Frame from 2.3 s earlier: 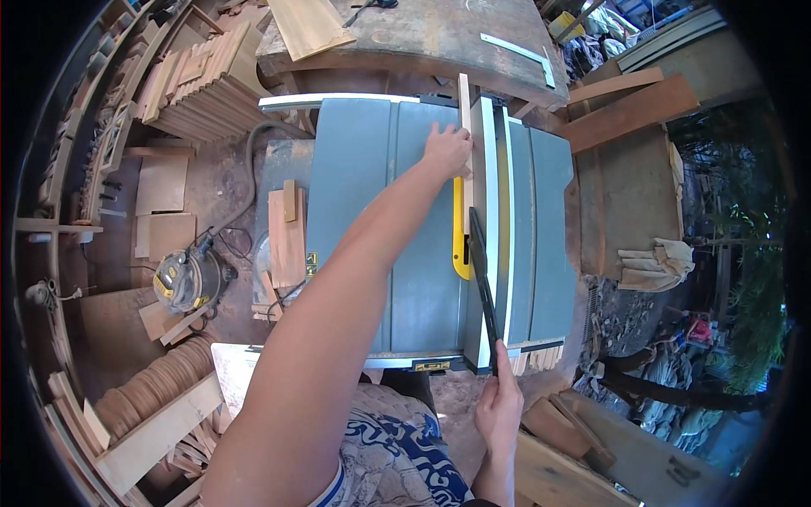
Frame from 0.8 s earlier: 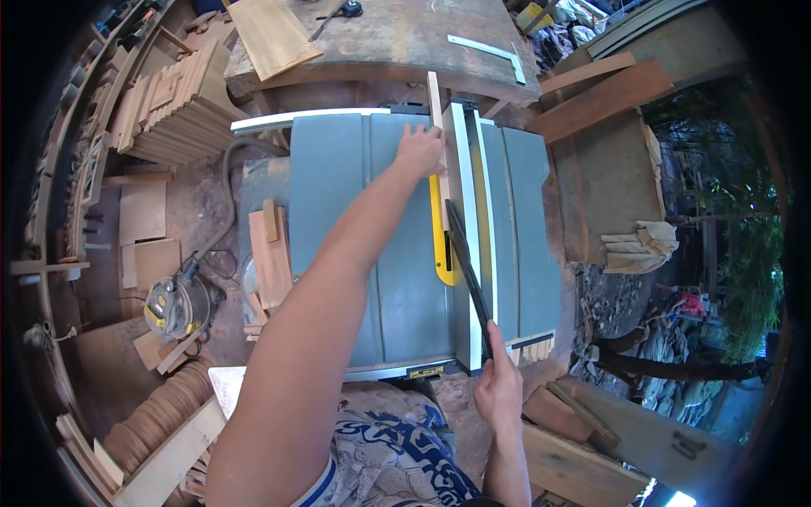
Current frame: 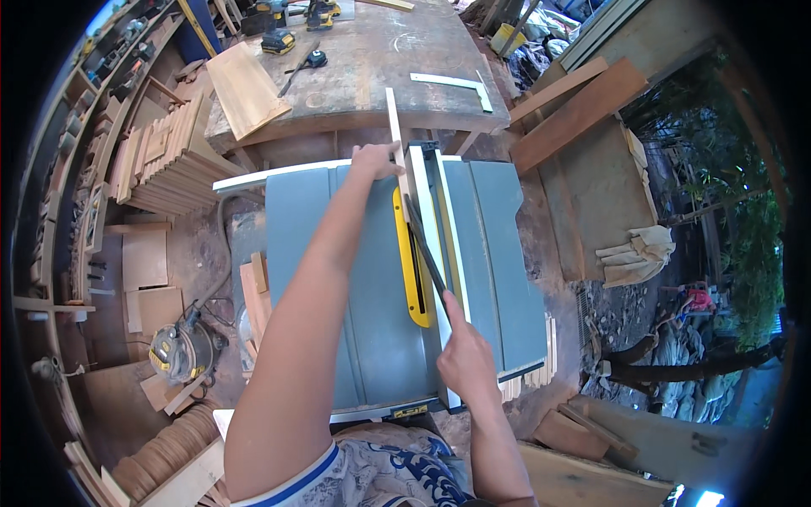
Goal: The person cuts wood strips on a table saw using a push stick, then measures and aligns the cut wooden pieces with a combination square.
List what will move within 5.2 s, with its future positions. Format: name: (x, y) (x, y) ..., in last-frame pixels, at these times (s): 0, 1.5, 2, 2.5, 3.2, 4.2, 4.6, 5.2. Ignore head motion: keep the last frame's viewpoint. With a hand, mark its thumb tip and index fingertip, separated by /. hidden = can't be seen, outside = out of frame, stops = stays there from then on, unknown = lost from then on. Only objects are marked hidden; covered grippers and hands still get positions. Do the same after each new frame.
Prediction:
black plastic push stick: (426, 256) (380, 349) (358, 362) (374, 363) (273, 409) (279, 422) (287, 432) (248, 419)
grooved wooden strip: (398, 146) outside outside outside (226, 462) (249, 460) (285, 488) (276, 498)
left hand: (400, 170)/(395, 141) (300, 428)/(313, 376) (315, 430)/(325, 379) (316, 398)/(336, 360) (255, 461)/(251, 460) (281, 457)/(282, 460) (312, 482)/(312, 488) (296, 450)/(290, 441)
right hand: (452, 338)/(452, 288) (379, 445)/(388, 421) (355, 457)/(371, 434) (369, 449)/(379, 423) (332, 463)/(331, 455) (315, 451)/(315, 446) (318, 458)/(318, 451) (327, 479)/(327, 471)

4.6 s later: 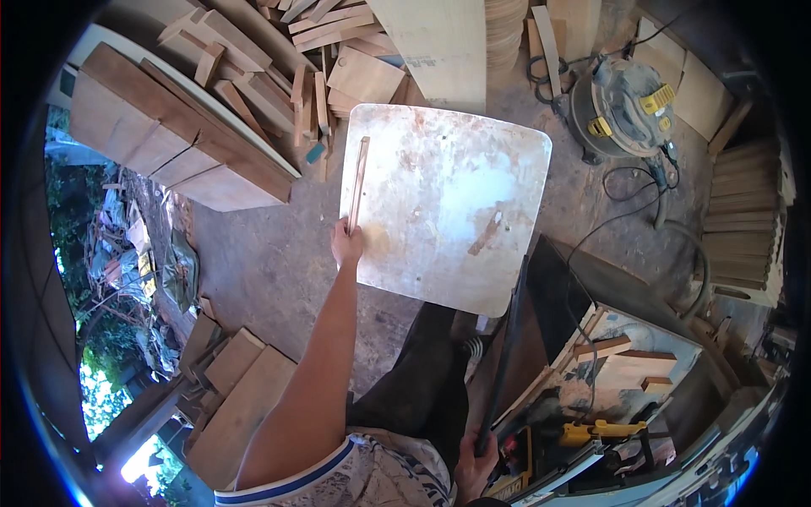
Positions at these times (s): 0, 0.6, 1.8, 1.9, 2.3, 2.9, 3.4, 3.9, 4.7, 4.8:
black plastic push stick: (506, 355) outside (432, 467) (432, 465) (438, 472) outside outside outside outside outside
plain mitred wooden strip: hidden hidden (442, 456) (442, 456) (449, 460) outside outside outside outside outside
pair of wooden strips: hidden hidden (440, 457) (440, 457) (445, 464) outside outside stops
left hand: (357, 225)/(345, 216) (449, 294)/(467, 290) (420, 455)/(430, 443) (418, 456)/(428, 443) (416, 456)/(422, 449) (424, 462)/(433, 450) (475, 439)/(489, 424) outside/(474, 494) outside outside
right hand: (465, 436)/(473, 429) outside (413, 456)/(409, 459) (411, 456)/(407, 458) (409, 461)/(408, 463) outside outside outside outside outside

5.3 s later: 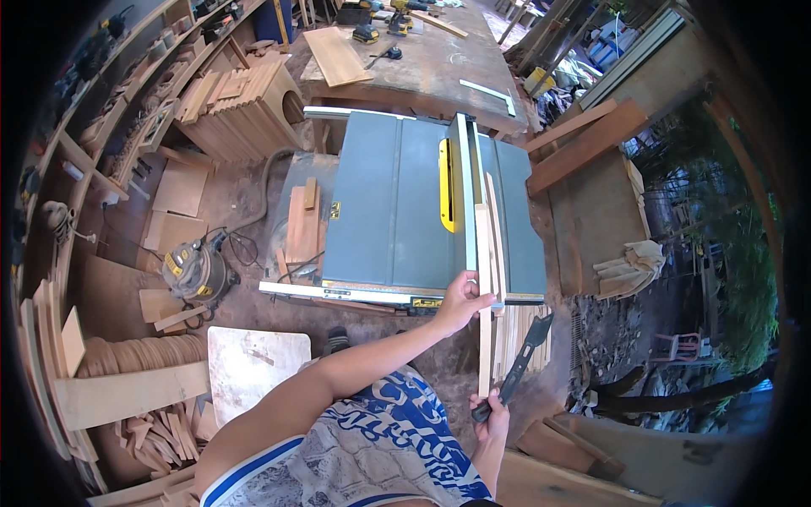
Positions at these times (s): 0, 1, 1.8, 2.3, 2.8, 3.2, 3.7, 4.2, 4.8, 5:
black plastic push stick: (517, 365) (502, 359) (506, 356) (547, 330) (557, 291) (544, 278) (541, 261) (537, 243) hidden hidden
plain mitred wooden strip: (485, 298) (468, 300) (461, 303) (502, 275) (514, 255) (511, 242) (515, 240) (510, 233) hidden hidden
left hand: (492, 292)/(485, 277) (469, 281)/(467, 279) (459, 285)/(460, 287) (400, 311)/(408, 316) (381, 298)/(390, 290) (372, 296)/(379, 287) (358, 303)/(366, 301) (360, 367)/(357, 367) (327, 416)/(327, 419) (298, 426)/(295, 436)
right hand: (492, 389)/(494, 388) (478, 390)/(481, 390) (472, 392)/(478, 392) (508, 363)/(517, 365) (522, 315)/(528, 316) (518, 299)/(525, 302) (522, 286)/(523, 289) (528, 274)/(528, 281) (526, 284)/(538, 270) (517, 304)/(525, 293)

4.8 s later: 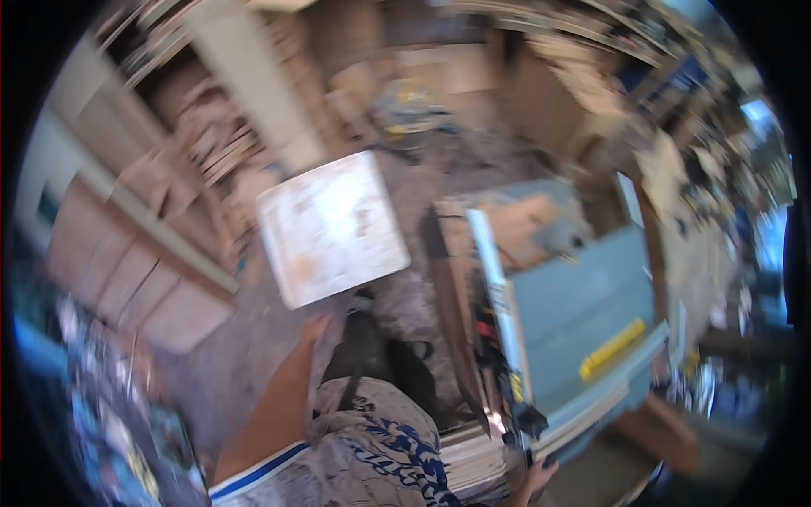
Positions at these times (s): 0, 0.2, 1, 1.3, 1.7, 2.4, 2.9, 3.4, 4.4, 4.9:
grooved wooden strip: (283, 256) (283, 256) (305, 233) (383, 188) (366, 226) (395, 202) (664, 261) (714, 272) (714, 295) (722, 306)
silver metal try square: (683, 330) (683, 330) (683, 330) (683, 330) (683, 330) (677, 335) (707, 428) (657, 455) (706, 432) (704, 430)
left hand: (330, 314)/(325, 314) (304, 287)/(291, 285) (312, 254)/(307, 262) (379, 231)/(373, 231) (381, 289)/(351, 280) (408, 267)/(401, 262) (654, 294)/(657, 287) (717, 289)/(726, 286) (726, 293)/(719, 319) (732, 311)/(719, 328)
right hand: (544, 454)/(558, 457) (522, 454)/(533, 455) (558, 486)/(555, 490) (640, 412)/(639, 412) (672, 368)/(670, 372) (680, 369)/(678, 366) (684, 457)/(692, 444) outside/(643, 493) (704, 497)/(704, 483) (706, 494)/(707, 481)

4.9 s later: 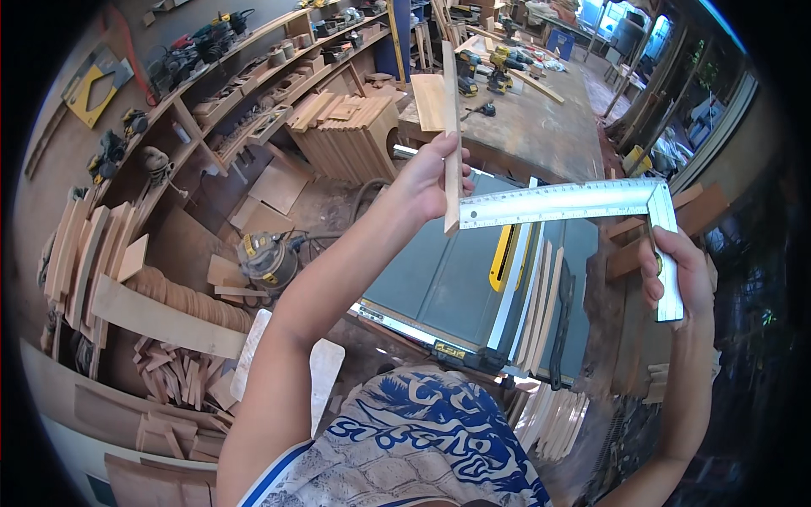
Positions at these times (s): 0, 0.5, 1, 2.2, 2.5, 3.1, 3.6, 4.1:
grooved wooden strip: (452, 137) (453, 135) (456, 135) (453, 120) (453, 118) (438, 113) (381, 231) (419, 177)
silver metal try square: (580, 200) (585, 213) (589, 218) (583, 228) (585, 250) (587, 248) (603, 223) (569, 174)
left hand: (452, 128)/(463, 149) (451, 129)/(465, 150) (448, 125)/(467, 144) (450, 113)/(458, 122) (452, 112)/(459, 111) (431, 123)/(433, 122) (378, 248)/(387, 245) (429, 223)/(427, 216)
right hand: (661, 222)/(643, 216) (661, 243)/(643, 230) (668, 251)/(650, 231) (664, 250)/(647, 233) (663, 272)/(645, 252) (655, 266)/(640, 249) (616, 240)/(609, 233) (583, 185)/(572, 188)

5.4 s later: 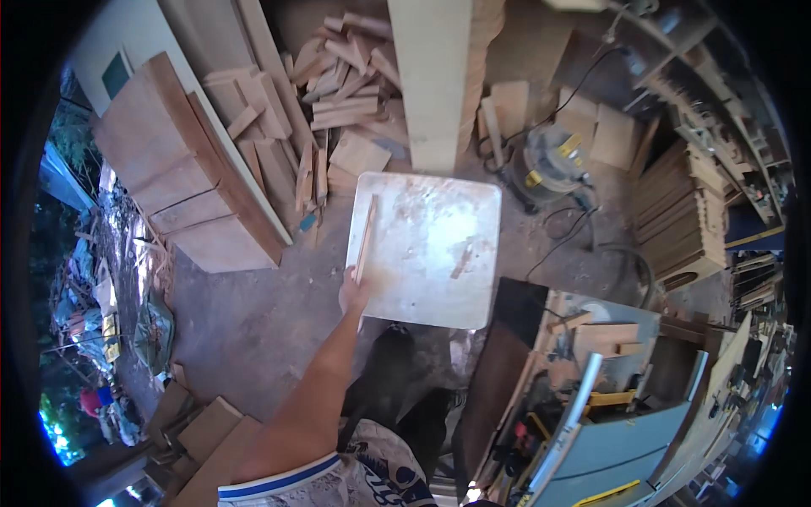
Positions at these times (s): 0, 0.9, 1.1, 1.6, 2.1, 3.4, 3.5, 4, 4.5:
grooved wooden strip: (365, 241) (366, 227) (366, 227) (500, 337) outside outside outside outside outside
left hand: (369, 276)/(360, 267) (383, 287)/(373, 278) (367, 251)/(350, 245) (439, 314)/(452, 296) (541, 448)/(577, 446) outside outside outside outside
right hand: (501, 480)/(507, 474) (450, 490)/(449, 489) (441, 494)/(438, 495) (507, 407)/(544, 388) outside outside outside outside outside

